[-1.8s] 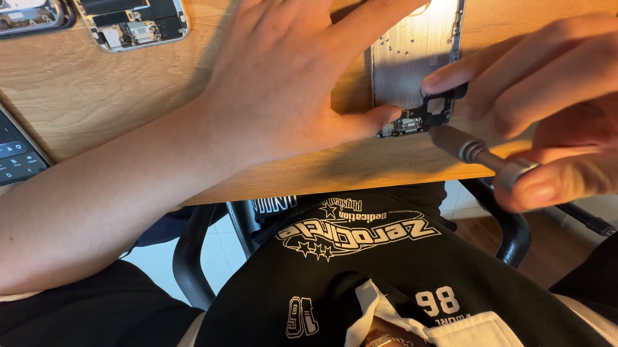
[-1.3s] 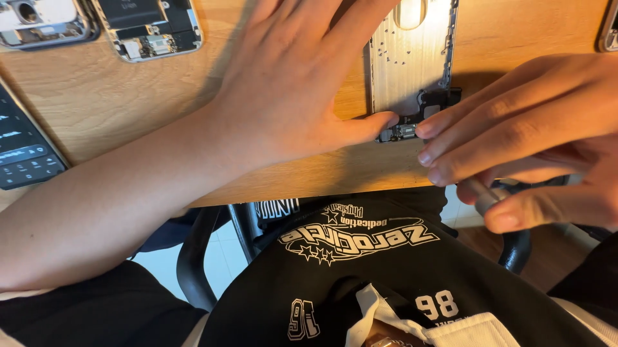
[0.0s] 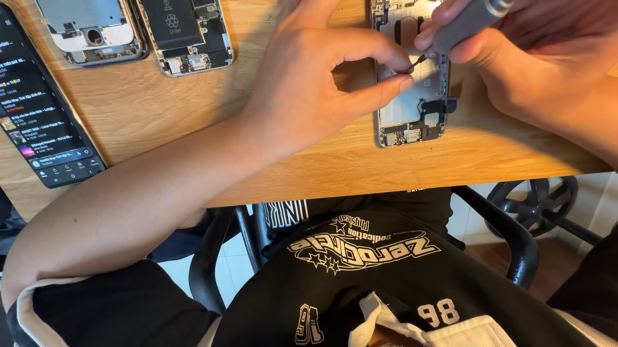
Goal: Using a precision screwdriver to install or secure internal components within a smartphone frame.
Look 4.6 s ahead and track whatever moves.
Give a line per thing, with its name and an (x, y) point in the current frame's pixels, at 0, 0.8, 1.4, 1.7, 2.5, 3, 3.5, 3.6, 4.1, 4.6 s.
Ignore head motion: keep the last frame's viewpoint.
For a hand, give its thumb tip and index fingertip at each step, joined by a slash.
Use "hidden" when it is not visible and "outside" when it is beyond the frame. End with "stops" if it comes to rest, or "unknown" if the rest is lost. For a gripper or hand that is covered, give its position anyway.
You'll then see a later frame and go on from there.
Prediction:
gray precision screwdriver: (473, 19) (482, 23) (507, 62) (514, 77) (497, 91) (496, 93) (496, 96) (495, 96) (496, 112) (503, 104)
left hand: (404, 79)/(401, 64) (406, 77)/(405, 63) (404, 117)/(414, 79) (398, 145)/(425, 38) (393, 154)/(421, 12) (396, 153)/(421, 12) stops
right hand: (447, 33)/(444, 26) (440, 32)/(443, 33) (479, 89)/(475, 66) (500, 97)/(506, 69) (519, 104)/(483, 75) (518, 110)/(479, 82) (505, 119)/(470, 80) (514, 112)/(471, 79) (551, 131)/(469, 105) (550, 116)/(506, 100)

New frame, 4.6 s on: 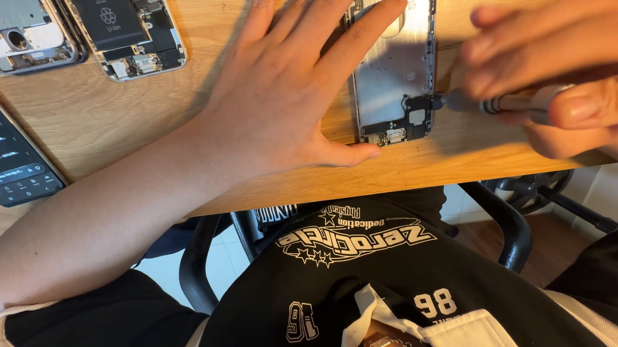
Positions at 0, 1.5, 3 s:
gray precision screwdriver: (491, 103) (401, 5) (473, 11)
left hand: (380, 154)/outside (379, 134)/outside (377, 68)/(378, 51)
right hand: (543, 117)/(494, 98) (376, 44)/(382, 32) (421, 45)/(428, 23)

